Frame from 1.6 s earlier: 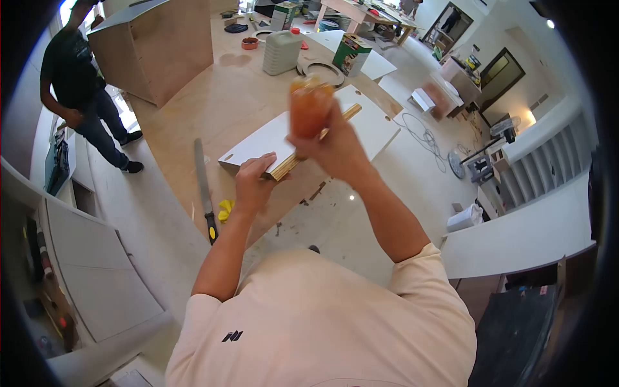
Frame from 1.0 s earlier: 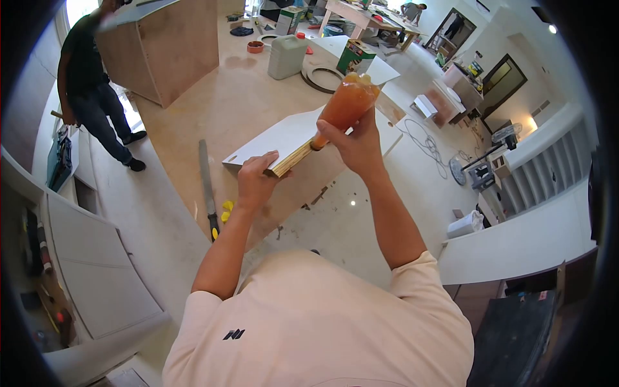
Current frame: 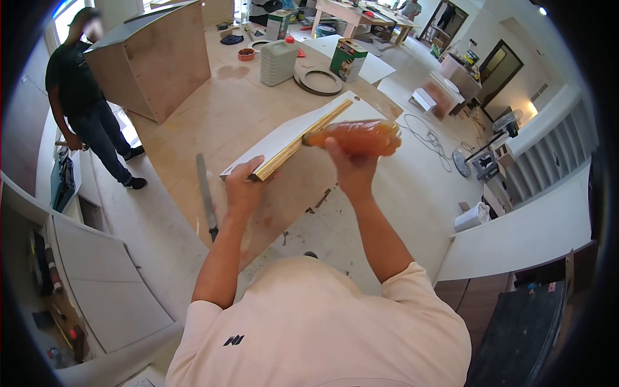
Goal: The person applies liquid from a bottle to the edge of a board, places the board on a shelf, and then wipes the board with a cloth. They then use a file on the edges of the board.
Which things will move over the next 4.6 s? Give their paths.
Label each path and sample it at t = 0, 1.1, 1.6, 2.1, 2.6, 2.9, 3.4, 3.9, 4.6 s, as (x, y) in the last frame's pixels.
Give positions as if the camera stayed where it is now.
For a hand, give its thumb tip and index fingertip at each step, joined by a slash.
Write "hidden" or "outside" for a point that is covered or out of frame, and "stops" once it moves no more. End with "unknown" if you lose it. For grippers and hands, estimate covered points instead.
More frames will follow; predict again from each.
plastic bottle of amber glue: (358, 137) (332, 189) (395, 101) (391, 103) (354, 114) (352, 122) (348, 128) (312, 177) (367, 117)
white board with bare plywood edge: (283, 138) (293, 137) (303, 133) (299, 136) (290, 148) (289, 155) (288, 157) (287, 152) (295, 154)
left hand: (272, 174)/(262, 156) (266, 178)/(262, 158) (274, 180)/(269, 160) (273, 185)/(267, 163) (281, 193)/(274, 173) (292, 200)/(281, 185) (293, 205)/(282, 190) (289, 205)/(280, 191) (284, 201)/(279, 188)
right hand: (326, 145)/(338, 132) (305, 191)/(326, 164) (376, 100)/(393, 95) (372, 105)/(392, 95) (335, 133)/(348, 108) (332, 142)/(346, 120) (330, 147)/(345, 123) (295, 202)/(304, 161) (351, 127)/(366, 111)

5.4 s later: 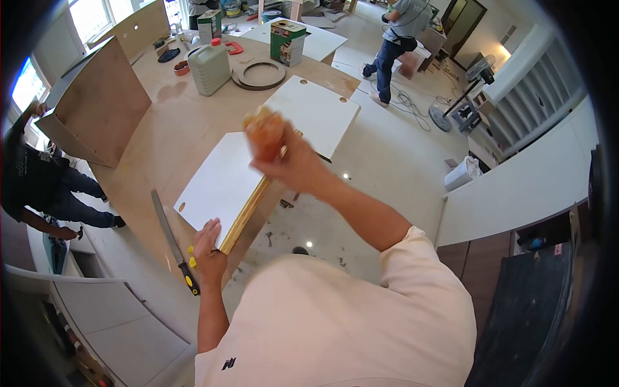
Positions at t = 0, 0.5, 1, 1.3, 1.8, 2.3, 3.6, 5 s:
plastic bottle of amber glue: (266, 135) (318, 105) (327, 90) (310, 90) (276, 144) (315, 95) (340, 94) (274, 196)
white board with bare plywood edge: (227, 184) (232, 177) (236, 176) (237, 177) (232, 178) (237, 176) (230, 166) (224, 171)
left hand: (236, 240)/(219, 226) (229, 241)/(218, 225) (227, 240)/(216, 223) (225, 240)/(217, 225) (228, 241)/(216, 223) (231, 242)/(216, 224) (213, 230)/(195, 213) (210, 227)/(194, 208)
right hand: (256, 165)/(269, 125) (293, 124)/(315, 101) (309, 102)/(330, 86) (293, 108)/(314, 86) (266, 172)/(278, 132) (298, 112)/(317, 89) (316, 101)/(335, 87) (244, 215)/(254, 175)

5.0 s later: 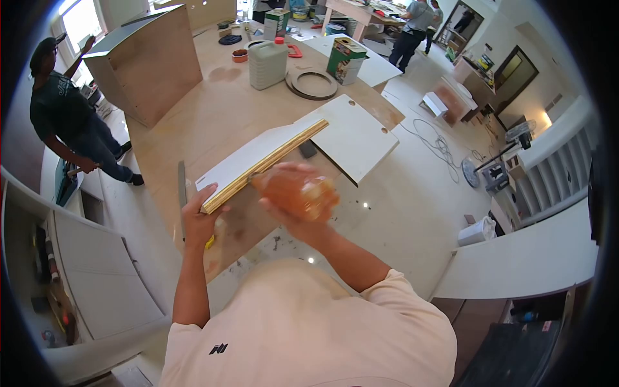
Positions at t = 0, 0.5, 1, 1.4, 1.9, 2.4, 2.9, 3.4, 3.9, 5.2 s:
plastic bottle of amber glue: (297, 193) (372, 122) (350, 137) (233, 234) (301, 130) (200, 199) (340, 117) (353, 119) (323, 142) (363, 128)
white board with bare plywood edge: (255, 160) (261, 159) (250, 161) (238, 164) (237, 168) (255, 160) (256, 172) (263, 172) stops
left hand: (225, 207)/(216, 185) (225, 209)/(215, 187) (227, 207)/(214, 186) (222, 208)/(213, 187) (234, 216)/(221, 196) (229, 217)/(225, 201) (241, 227)/(231, 207) (243, 232)/(235, 210) stops
right hand: (264, 201)/(285, 167) (345, 124)/(358, 116) (322, 141)/(344, 126) (208, 249)/(210, 206) (275, 152)/(299, 123) (195, 228)/(202, 175) (319, 131)/(343, 115) (334, 131)/(357, 115) (308, 159)/(329, 132) (343, 137)/(364, 124)

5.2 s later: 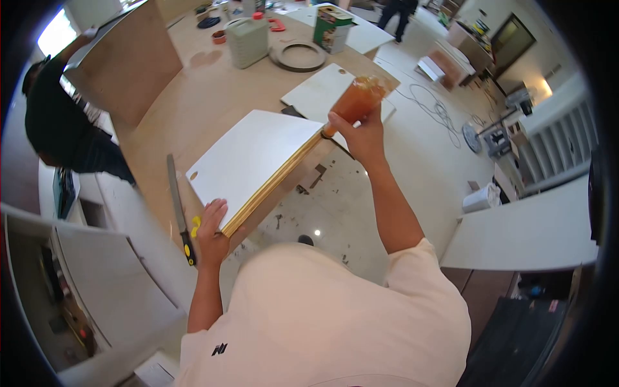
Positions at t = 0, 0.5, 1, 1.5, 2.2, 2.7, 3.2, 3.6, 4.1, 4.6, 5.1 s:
plastic bottle of amber glue: (355, 103) (224, 204) (211, 189) (209, 228) (300, 159) (379, 96) (387, 146) (393, 176) (406, 203) (422, 191) (398, 171)
white board with bare plywood edge: (253, 160) (246, 147) (232, 150) (243, 142) (247, 145) (246, 145) (254, 165) (258, 174) stops
left hand: (241, 226)/(226, 205) (230, 221)/(219, 204) (223, 214)/(207, 195) (215, 207)/(200, 187) (218, 206)/(203, 184) (217, 207)/(205, 183) (244, 232)/(232, 210) (244, 238)/(251, 224) (245, 238)/(252, 223) (221, 244)/(220, 240) (230, 233)/(235, 241)
right hand: (332, 115)/(356, 97) (208, 232)/(207, 208) (187, 226)/(188, 202) (180, 245)/(174, 217) (258, 176)/(277, 148) (361, 92)/(386, 88) (392, 139)/(392, 141) (399, 170)/(400, 171) (416, 199)/(411, 198) (432, 187)/(424, 185) (413, 167)/(400, 166)

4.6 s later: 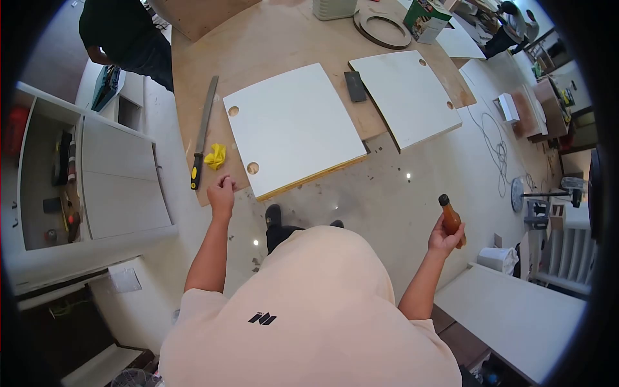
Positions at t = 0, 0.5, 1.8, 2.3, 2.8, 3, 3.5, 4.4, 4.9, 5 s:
plastic bottle of amber glue: (452, 221) (439, 187) (247, 142) (198, 113) (202, 116) (202, 117) (202, 117) hidden hidden hidden
white board with bare plywood edge: (293, 128) (293, 128) (293, 128) (293, 128) (293, 128) (292, 128) (293, 124) (439, 245) outside hidden
left hand: (229, 180)/(230, 176) (242, 173)/(244, 183) (265, 144)/(236, 123) (211, 113)/(201, 110) (207, 121)/(198, 118) (235, 168)/(231, 173) (239, 159)/(241, 161) (375, 194)/(392, 189) (528, 311)/(525, 315) (508, 334)/(507, 327)
right hand: (464, 222)/(457, 216) (455, 191)/(443, 183) (251, 114)/(234, 144) (348, 109)/(343, 114) (358, 125)/(366, 126) (351, 134)/(361, 136) (349, 116)/(348, 120) (431, 334)/(447, 310) outside unknown

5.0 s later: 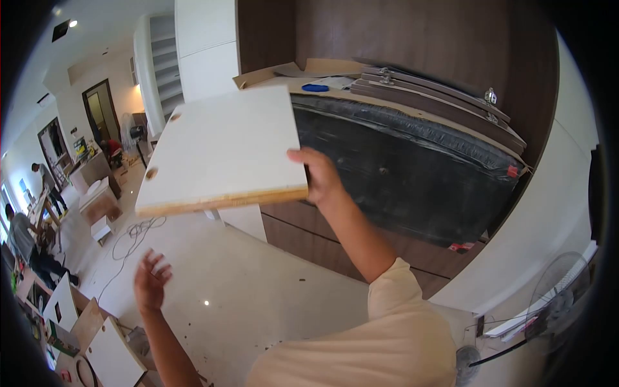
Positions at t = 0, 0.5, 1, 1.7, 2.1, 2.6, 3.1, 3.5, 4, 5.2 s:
white board with bare plywood edge: (227, 150) (284, 77) (285, 85) stops
left hand: (141, 262)/(151, 250) (229, 322)/(233, 321) (217, 334)/(222, 333) (215, 337)/(217, 336) (200, 341)/(206, 350) (207, 327)/(209, 336) (204, 309)/(203, 314) (204, 296)/(202, 301) (192, 287)/(190, 291) (192, 289)/(190, 293)
right hand: (291, 152)/(281, 152) (322, 70)/(325, 69) (329, 70)/(327, 74) (359, 63)/(357, 64) (316, 185)/(315, 191) (304, 254)/(309, 258) (295, 267)/(298, 269) (312, 288)/(315, 291) (276, 123)/(310, 117) (253, 107)/(287, 99)

